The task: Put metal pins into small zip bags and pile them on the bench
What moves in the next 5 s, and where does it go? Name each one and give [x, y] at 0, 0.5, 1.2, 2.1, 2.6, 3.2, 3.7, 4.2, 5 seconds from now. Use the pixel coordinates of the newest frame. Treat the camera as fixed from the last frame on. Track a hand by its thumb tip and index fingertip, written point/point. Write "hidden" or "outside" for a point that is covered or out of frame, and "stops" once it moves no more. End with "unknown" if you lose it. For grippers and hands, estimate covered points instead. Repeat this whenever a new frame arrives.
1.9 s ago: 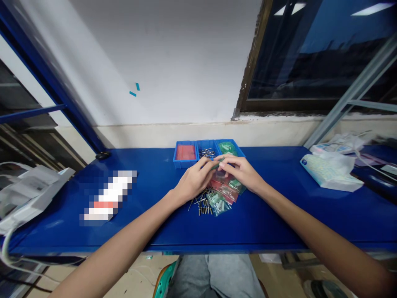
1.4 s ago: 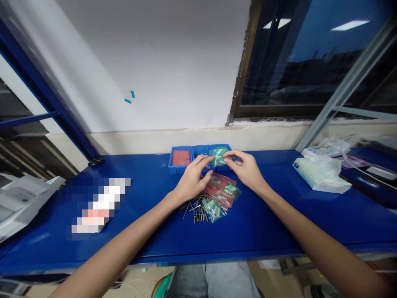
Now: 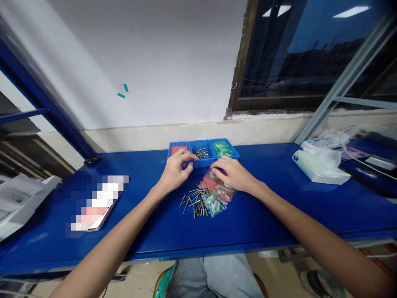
red zip bag: [212, 180] [212, 180] [210, 178] [209, 166] [208, 159] [214, 159] [208, 162] [213, 168] [210, 167]
left hand: [191, 163]/[199, 160] [194, 171]/[203, 172] [200, 177]/[209, 170] [198, 161]/[202, 160] [196, 159]/[196, 150] [200, 170]/[208, 161] [201, 164]/[201, 167] [215, 185]/[213, 156] [205, 167]/[200, 154]
right hand: [214, 169]/[210, 173] [218, 174]/[214, 174] [215, 176]/[211, 171] [216, 161]/[208, 167] [211, 166]/[211, 167] [220, 155]/[217, 153] [217, 156]/[210, 157] [215, 162]/[217, 156] [212, 172]/[209, 166]

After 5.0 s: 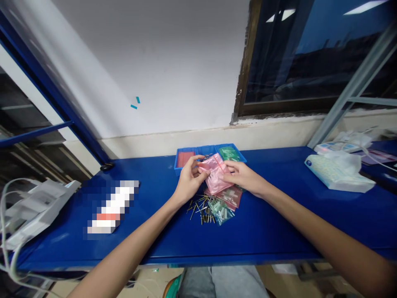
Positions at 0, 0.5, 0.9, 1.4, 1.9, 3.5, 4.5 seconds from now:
red zip bag: [215, 173] [219, 166] [216, 157] [184, 154] [188, 152] [186, 160] [186, 159]
left hand: [211, 172]/[206, 160] [193, 169]/[190, 167] [191, 162]/[190, 161] [180, 154]/[178, 151] [183, 157]/[181, 149] [186, 157]/[185, 157] [213, 198]/[217, 197]
right hand: [218, 178]/[214, 171] [221, 168]/[218, 163] [220, 157]/[215, 153] [185, 145]/[185, 139] [191, 145]/[184, 144] [190, 168]/[187, 161] [220, 190]/[216, 187]

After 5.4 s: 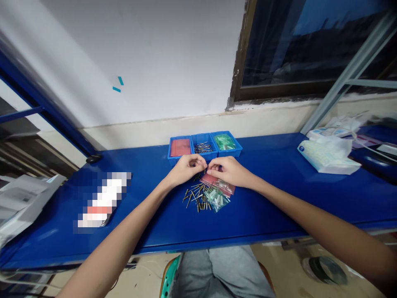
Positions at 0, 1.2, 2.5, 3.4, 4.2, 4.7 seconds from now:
small bunch of metal pins: [204, 169] [207, 159] [209, 161] [208, 162] [197, 173] [198, 174]
left hand: [207, 167]/[206, 167] [206, 161]/[211, 155] [209, 160]/[207, 160] [210, 161]/[207, 160] [196, 177]/[196, 175] [196, 179]/[199, 176]
right hand: [210, 172]/[209, 174] [211, 164]/[209, 166] [210, 164]/[211, 170] [211, 165]/[211, 169] [209, 170]/[210, 174] [209, 171]/[209, 175]

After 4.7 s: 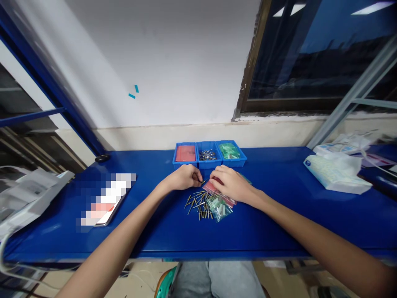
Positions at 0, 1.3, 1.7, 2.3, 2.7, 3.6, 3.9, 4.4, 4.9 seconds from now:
small bunch of metal pins: [200, 181] [209, 171] [208, 169] [211, 169] [211, 168] [208, 169] [212, 169] [210, 165] [212, 165]
left hand: [199, 186]/[201, 183] [209, 171]/[211, 170] [207, 166]/[210, 166] [211, 169]/[215, 167] [209, 170]/[214, 165] [211, 166]/[209, 163] [210, 168]/[212, 169] [207, 165]/[210, 162] [209, 169]/[214, 166]
right hand: [211, 179]/[212, 183] [210, 176]/[211, 181] [210, 173]/[211, 178] [213, 172]/[213, 177] [213, 171]/[211, 176] [210, 173]/[209, 178] [213, 172]/[212, 176] [212, 169]/[210, 171] [212, 170]/[211, 174]

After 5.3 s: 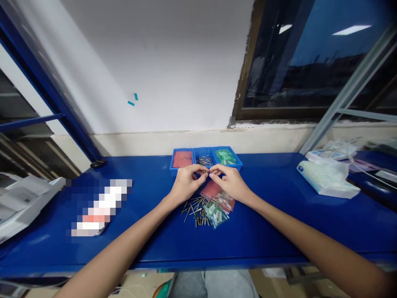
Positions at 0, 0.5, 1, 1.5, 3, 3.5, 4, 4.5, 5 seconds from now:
small bunch of metal pins: [208, 171] [203, 159] hidden hidden hidden hidden hidden hidden hidden
metal pin: hidden [193, 188] [198, 187] [196, 187] [207, 174] [206, 178] [208, 174] stops
left hand: [207, 174]/[209, 172] [198, 168]/[201, 161] [196, 188]/[194, 186] [189, 190]/[191, 190] [205, 174]/[208, 171] [205, 176]/[209, 175] [208, 174]/[208, 170] [206, 176]/[208, 174] [208, 172]/[206, 174]
right hand: [210, 175]/[208, 175] [211, 161]/[209, 162] [207, 183]/[207, 187] [206, 187]/[206, 192] [209, 177]/[208, 182] [207, 181]/[208, 181] [210, 174]/[208, 178] stops

